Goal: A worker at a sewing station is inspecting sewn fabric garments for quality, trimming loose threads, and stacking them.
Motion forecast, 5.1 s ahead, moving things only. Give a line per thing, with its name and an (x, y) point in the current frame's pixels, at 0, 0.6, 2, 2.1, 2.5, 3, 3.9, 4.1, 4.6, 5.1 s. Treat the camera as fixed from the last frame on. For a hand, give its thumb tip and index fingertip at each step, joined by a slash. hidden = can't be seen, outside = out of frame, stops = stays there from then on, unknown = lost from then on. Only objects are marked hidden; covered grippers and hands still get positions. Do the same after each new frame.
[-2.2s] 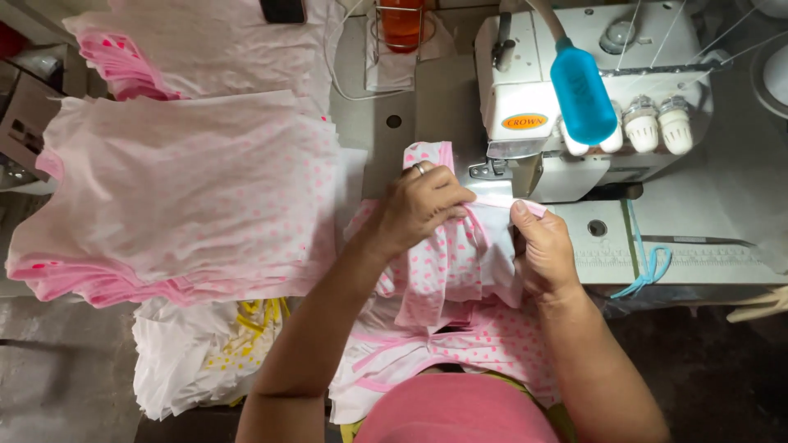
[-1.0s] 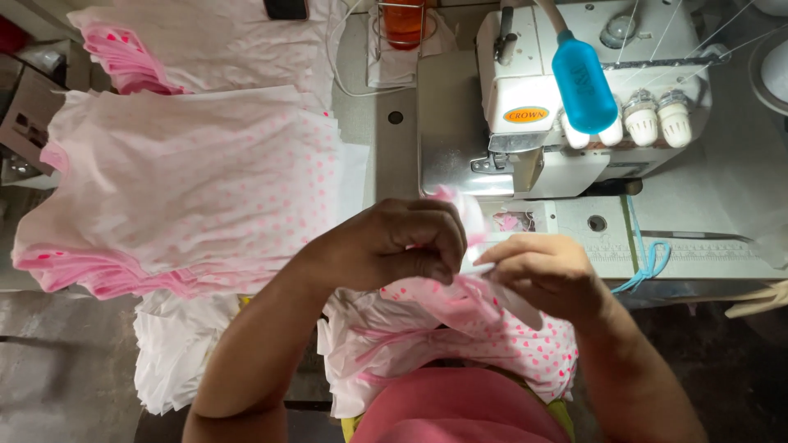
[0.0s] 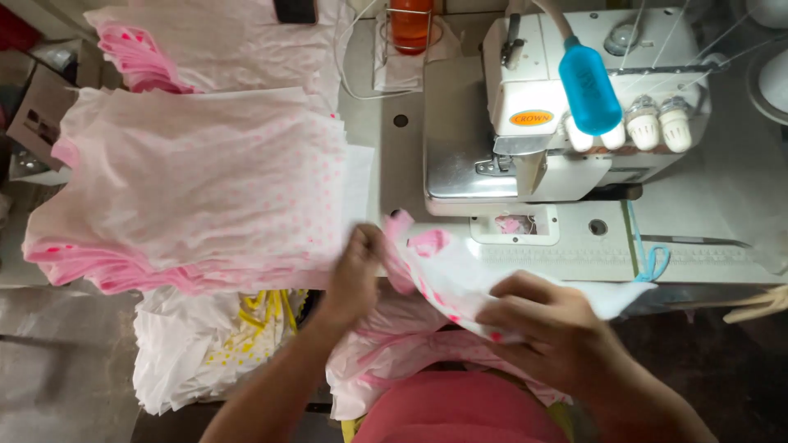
white top with pink hearts and pink trim: (453, 277) (441, 240) (437, 245) (441, 250) (466, 235) (453, 213) (477, 213) (479, 230) (472, 213) (440, 203)
left hand: (385, 238)/(381, 245) (498, 192)/(491, 182) (499, 184)/(487, 175) (497, 179)/(487, 168) (499, 169)/(493, 166) (466, 124)/(463, 102) (483, 176)/(472, 180) (489, 177)/(480, 181) (475, 165)/(480, 154) (505, 247)/(485, 234)
right hand: (490, 332)/(490, 321) (494, 262)/(505, 255) (490, 234)/(490, 236) (487, 237)/(485, 243) (493, 240)/(489, 246) (491, 231)/(487, 230) (521, 199)/(522, 194) (500, 180)/(499, 169) (564, 188)/(560, 183) (560, 246)/(481, 249)

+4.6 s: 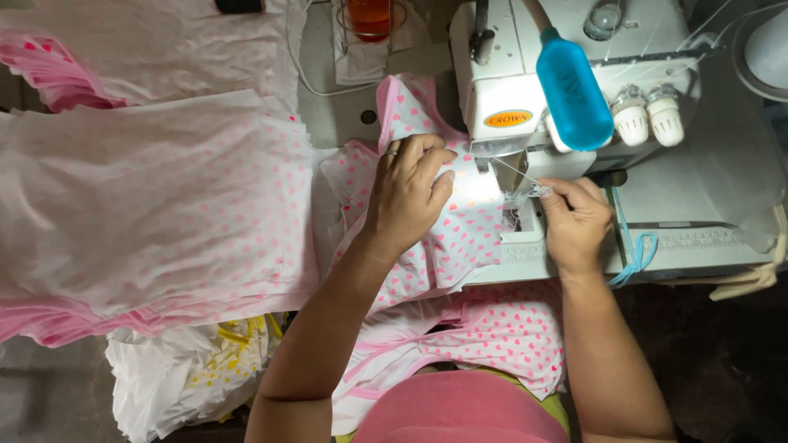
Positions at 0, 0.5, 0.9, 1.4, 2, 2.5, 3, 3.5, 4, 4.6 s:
white top with pink hearts and pink trim: (449, 228) (412, 213) (390, 208) (399, 195) (422, 218) (428, 192) (388, 182) (500, 296) (160, 171) (155, 195)
left hand: (449, 175)/(452, 162) (488, 257)/(466, 243) (463, 276)/(449, 278) (450, 270)/(436, 273) (503, 311)/(509, 307) (444, 142)/(450, 121) (368, 154)/(358, 120) (483, 282)/(497, 257) outside (423, 339)/(429, 333)
right hand: (545, 187)/(540, 182) (545, 252)/(463, 257) (467, 246)/(472, 236) (474, 258)/(480, 252) (504, 312)/(495, 282) (480, 231)/(476, 219) (479, 265)/(480, 201) (548, 263)/(539, 271) (374, 168)/(391, 154) (476, 361)/(493, 354)

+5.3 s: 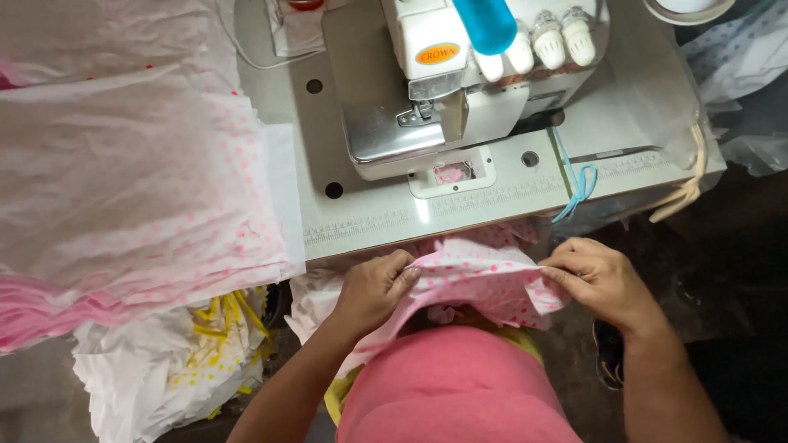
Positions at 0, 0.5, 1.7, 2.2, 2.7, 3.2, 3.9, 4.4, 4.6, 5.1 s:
white top with pink hearts and pink trim: (462, 277) (349, 255) (352, 249) (379, 252) (367, 243) (387, 244) (387, 276) (411, 294) (391, 278) (415, 287)
left hand: (417, 274)/(416, 281) (259, 217)/(268, 195) (341, 213)/(331, 204) (358, 207)/(350, 188) (397, 228)/(417, 211) (409, 254)/(408, 244) (420, 242)/(424, 237) (416, 251)/(412, 241) (390, 225)/(374, 228) (427, 242)/(415, 243)
right hand: (545, 266)/(541, 271) (446, 239)/(442, 243) (380, 222)/(364, 222) (455, 255)/(450, 257) (452, 222)/(445, 221) (465, 235)/(470, 232) (433, 242)/(431, 230) (408, 225)/(405, 231) (409, 230)/(410, 234) (416, 241)/(413, 241)

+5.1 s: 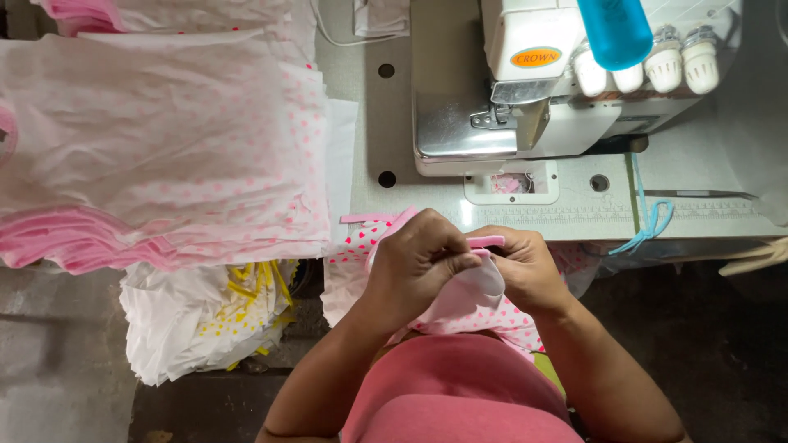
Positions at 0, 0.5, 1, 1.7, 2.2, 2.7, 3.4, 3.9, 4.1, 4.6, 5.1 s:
white top with pink hearts and pink trim: (449, 295) (445, 287) (454, 276) (475, 295) (378, 152) (390, 161) (391, 170) (409, 168) (412, 167) (395, 161) (407, 153)
left hand: (478, 259)/(466, 257) (467, 245)/(459, 234) (471, 228)/(461, 228) (459, 315)/(452, 316) (480, 114)/(467, 106) (498, 123)/(490, 125) (480, 102)/(463, 105) (463, 74)/(475, 37) (457, 79)/(490, 69) (495, 169)/(478, 168) (514, 169)/(490, 172)
right hand: (464, 253)/(460, 252) (467, 255)/(459, 255) (470, 240)/(465, 234) (506, 356)/(498, 358) (463, 166)/(456, 151) (494, 177)/(490, 163) (492, 145)/(487, 125) (485, 166)/(499, 140) (485, 165)/(500, 138) (499, 156)/(497, 143) (496, 172)/(506, 142)

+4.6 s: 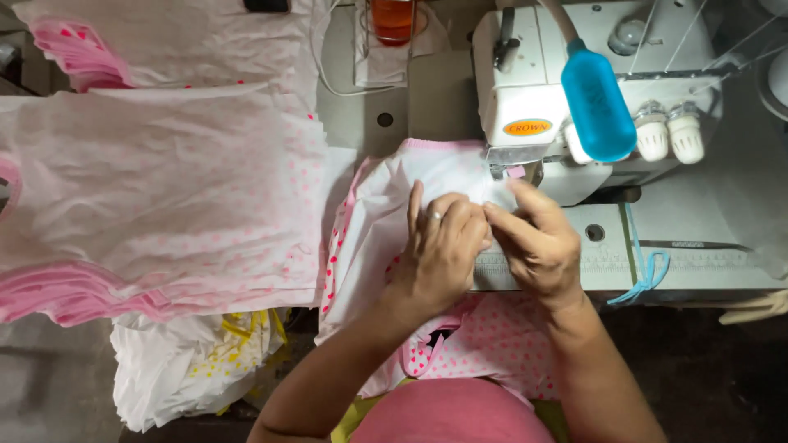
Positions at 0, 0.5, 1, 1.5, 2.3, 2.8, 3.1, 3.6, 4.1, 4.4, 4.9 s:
white top with pink hearts and pink trim: (394, 221) (406, 218) (402, 213) (409, 216) (505, 271) (495, 304) (432, 320) (414, 292) (438, 269) (440, 277) (436, 292)
left hand: (493, 233)/(476, 230) (512, 237)/(488, 238) (476, 181)/(476, 159) (449, 134)/(453, 113) (518, 266)/(516, 230) (451, 358)/(441, 358) (431, 343)/(434, 328) (426, 179)/(407, 142) (481, 221)/(479, 215) (488, 258)/(482, 249) (491, 262)/(483, 248)
right hand: (497, 219)/(494, 207) (494, 235)/(504, 206) (622, 237)/(623, 241) (515, 235)/(511, 218) (572, 240)/(557, 218) (544, 238)/(541, 233) (464, 342)/(467, 295) (484, 248)/(471, 255) (491, 226)/(484, 229) (496, 233)/(487, 233) (485, 263)/(479, 266)

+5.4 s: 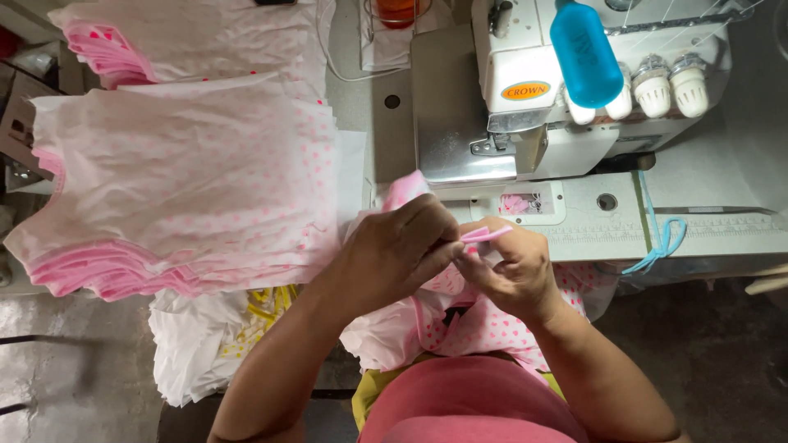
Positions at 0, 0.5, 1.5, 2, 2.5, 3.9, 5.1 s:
white top with pink hearts and pink trim: (431, 271) (437, 226) (455, 217) (460, 201) (457, 193) (456, 191) (454, 176)
left hand: (456, 245)/(447, 236) (482, 154)/(470, 143) (489, 138)/(478, 144) (454, 109)/(460, 40) (463, 104)/(465, 44) (455, 100)/(449, 95) (460, 172)/(464, 153)
right hand: (456, 250)/(458, 242) (476, 221)/(474, 227) (507, 201)/(507, 208) (504, 208)/(504, 204) (506, 209)/(507, 209) (511, 205)/(508, 195) (647, 181)/(655, 179)

